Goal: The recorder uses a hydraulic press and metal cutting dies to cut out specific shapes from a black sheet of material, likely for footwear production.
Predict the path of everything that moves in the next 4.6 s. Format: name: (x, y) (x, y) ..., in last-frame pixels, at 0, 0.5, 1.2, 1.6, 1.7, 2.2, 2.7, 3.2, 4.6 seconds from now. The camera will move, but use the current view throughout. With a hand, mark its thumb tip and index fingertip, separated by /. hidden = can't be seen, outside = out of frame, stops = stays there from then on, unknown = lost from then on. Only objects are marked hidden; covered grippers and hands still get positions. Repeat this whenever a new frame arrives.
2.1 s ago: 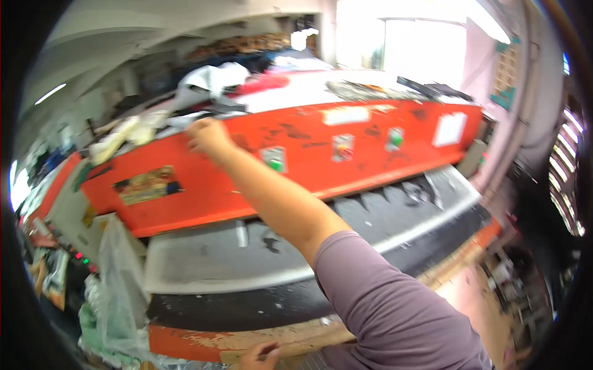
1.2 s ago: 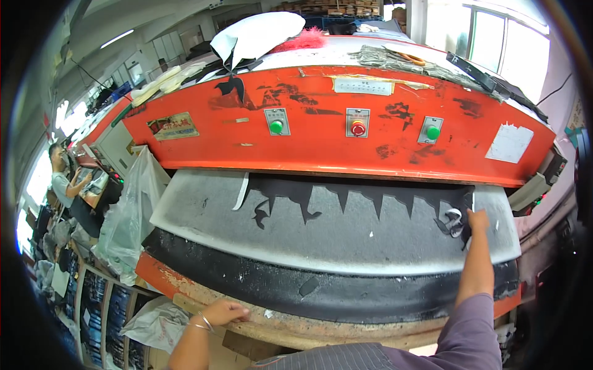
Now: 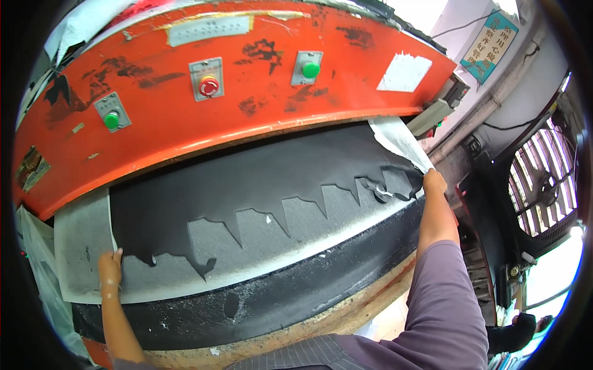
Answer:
black material sheet: (259, 180) (277, 190) (268, 203) (268, 203) (268, 203) (268, 203) (237, 221) (157, 253) (157, 253)
metal cutting die: (417, 28) (417, 28) (417, 28) (417, 28) (408, 28) (435, 30) (332, 289) (249, 339) (124, 284)
left hand: (118, 250)/(113, 261) (119, 286)/(115, 297) (251, 326)/(211, 306) (275, 358)/(242, 349) (277, 348)/(248, 336) (227, 344)/(221, 340) (166, 287)/(177, 291) (148, 293)/(150, 277) (142, 292)/(123, 276)
right hand: (429, 174)/(429, 175) (422, 192)/(426, 193) (367, 3)/outside (357, 5)/(358, 2) (398, 25)/(391, 18) (436, 41)/(434, 35) (355, 313)/(356, 296) (281, 362)/(270, 335) (154, 265)/(162, 255)

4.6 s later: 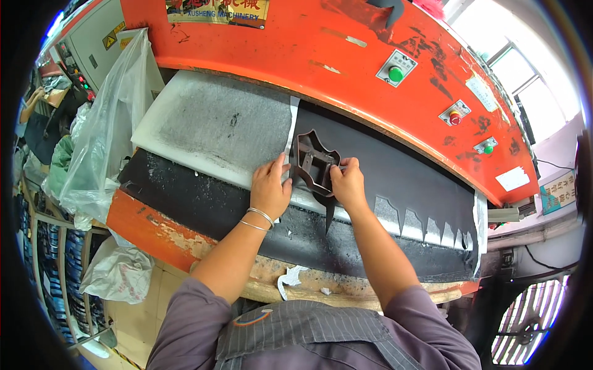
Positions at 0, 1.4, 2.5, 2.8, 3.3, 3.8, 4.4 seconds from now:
sliding press table with white cutting board: (301, 203) (301, 203) (332, 159) (328, 182) (314, 205) stops
metal cutting die: (316, 164) (339, 136) (339, 136) (339, 136) (345, 180) (343, 204) (320, 129)
grey-backed cut piece: hidden hidden hidden hidden hidden (300, 252) (293, 229)
left hand: (287, 180)/(283, 154) (296, 144)/(293, 123) (340, 217)/(331, 220) (313, 230)/(306, 225) (299, 213)/(296, 176) (284, 238)/(276, 239) (287, 146)/(289, 128)
right hand: (332, 166)/(340, 163) (388, 184)/(414, 163) (344, 235)/(350, 220) (325, 214)/(332, 189) (333, 195)/(335, 159) (338, 229)/(340, 210) (342, 147)/(329, 148)

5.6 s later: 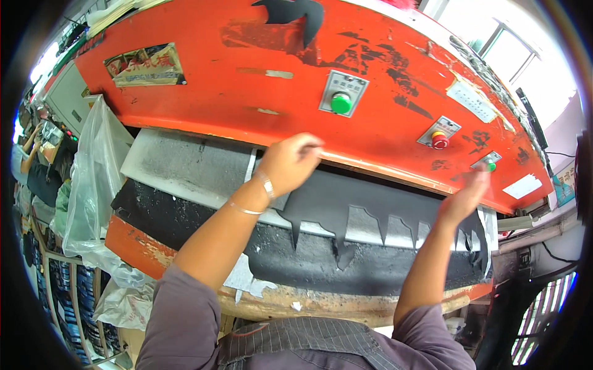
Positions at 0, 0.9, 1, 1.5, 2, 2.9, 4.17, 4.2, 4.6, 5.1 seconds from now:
sliding press table with white cutting board: (310, 227) (300, 206) (301, 201) (285, 230) (300, 234) stops
metal cutting die: hidden hidden hidden (277, 142) (287, 237) (308, 196) (323, 196) (322, 196) (336, 200) (325, 204)
left hand: (319, 151)/(317, 144) (284, 291)/(277, 291) (283, 289)/(276, 290) (283, 289)/(282, 281) (267, 253)/(249, 206) (284, 210)/(284, 182) (288, 199)/(293, 174) (288, 199)/(292, 174) (325, 172)/(325, 165) (331, 233)/(319, 237)
right hand: (481, 175)/(481, 164) (289, 226)/(294, 203) (269, 240)/(271, 215) (254, 147)/(286, 137) (297, 243)/(286, 224) (333, 227)/(320, 222) (325, 229)/(334, 219) (325, 229)/(334, 219) (476, 190)/(479, 181) (437, 206)/(445, 193)

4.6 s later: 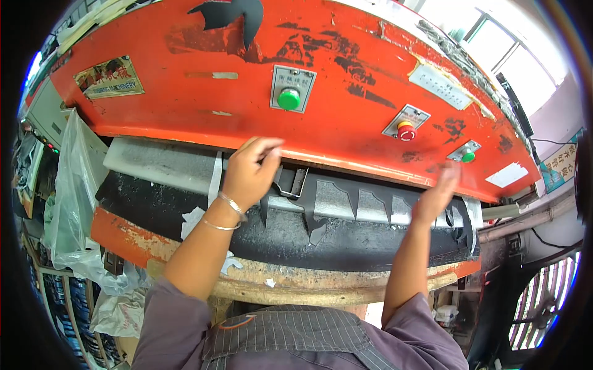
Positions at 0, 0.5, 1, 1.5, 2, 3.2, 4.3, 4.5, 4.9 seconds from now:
sliding press table with white cutting board: (287, 208) (287, 208) (283, 188) (259, 233) (259, 233) (259, 233) (259, 233) (259, 233) (302, 206)
metal cutting die: (290, 180) (281, 185) (273, 189) (266, 193) (259, 272) (273, 154) hidden hidden hidden
grey-backed cut piece: hidden hidden hidden hidden (243, 245) (261, 258) stops
left hand: (278, 153)/(279, 147) (287, 213)/(276, 217) (279, 257)/(269, 256) (260, 257)/(265, 252) (266, 256)/(268, 242) (248, 172)/(247, 145) (313, 77)/(299, 87) (320, 216)/(305, 222) (304, 285)/(301, 286)
right hand: (448, 170)/(453, 161) (406, 187)/(417, 174) (293, 275)/(297, 260) (255, 201)/(280, 175) (268, 278)/(270, 257) (285, 185)/(295, 159) (485, 118)/(500, 126) (412, 185)/(418, 170) (312, 295)/(315, 287)

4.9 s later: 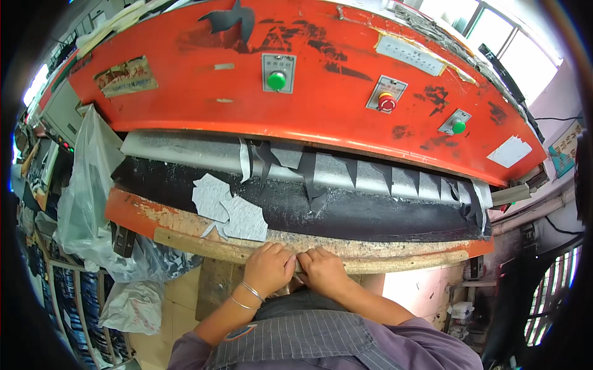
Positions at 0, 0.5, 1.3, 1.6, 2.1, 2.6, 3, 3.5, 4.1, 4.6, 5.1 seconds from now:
sliding press table with white cutting board: (301, 190) (287, 206) (294, 206) stops
metal cutting die: hidden (279, 133) (306, 212) (325, 164) (320, 153) (322, 156) (320, 156) (320, 156) (322, 158) (319, 155) (318, 152)
grey-backed cut piece: hidden hidden hidden (258, 224) (258, 211) stops
left hand: (293, 258)/(290, 259) (279, 251)/(283, 249) (278, 234)/(281, 221) (270, 215)/(270, 203) (287, 167)/(291, 161) (293, 169)/(298, 161) (293, 170)/(300, 159) (294, 170)/(300, 159) (295, 167)/(301, 158) (297, 167)/(306, 156) (295, 162)/(301, 152)
right hand: (302, 271)/(305, 263) (267, 144)/(292, 130) (311, 230)/(313, 221) (345, 185)/(344, 179) (341, 180)/(343, 150) (335, 188)/(340, 165) (338, 184)/(341, 168) (343, 186)/(343, 170) (335, 188)/(345, 178) (338, 187)/(342, 178) (335, 183)/(337, 173)

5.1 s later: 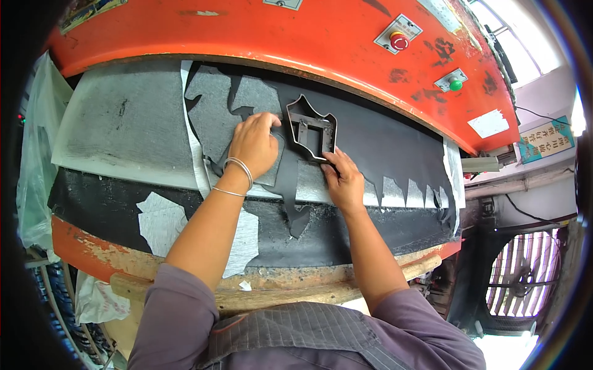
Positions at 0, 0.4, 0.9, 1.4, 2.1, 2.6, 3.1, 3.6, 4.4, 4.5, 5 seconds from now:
sliding press table with white cutting board: (264, 199) (264, 199) (264, 199) (264, 199) (299, 177) (268, 205) stops
metal cutting die: (311, 129) (311, 126) (319, 122) (390, 147) (367, 132) (349, 121) (342, 250) (345, 160) (309, 90) (306, 87) (309, 84)
left hand: (269, 140)/(277, 124) (270, 140)/(279, 128) (269, 142)/(277, 131) (350, 17)/(333, 24) (301, 271)/(292, 272) (304, 267)/(297, 259) (321, 233)/(322, 176) (284, 249)/(286, 236) (284, 134)/(282, 115) (275, 123)/(274, 104) (278, 120)/(275, 100)
right hand: (324, 166)/(326, 154) (322, 165)/(324, 154) (323, 163)/(323, 154) (508, 124)/(508, 123) (311, 281)/(312, 265) (295, 153)/(322, 115) (335, 233)/(324, 216) (344, 186)/(340, 175) (325, 118)/(325, 106) (316, 123)/(319, 107) (304, 112)/(320, 101)

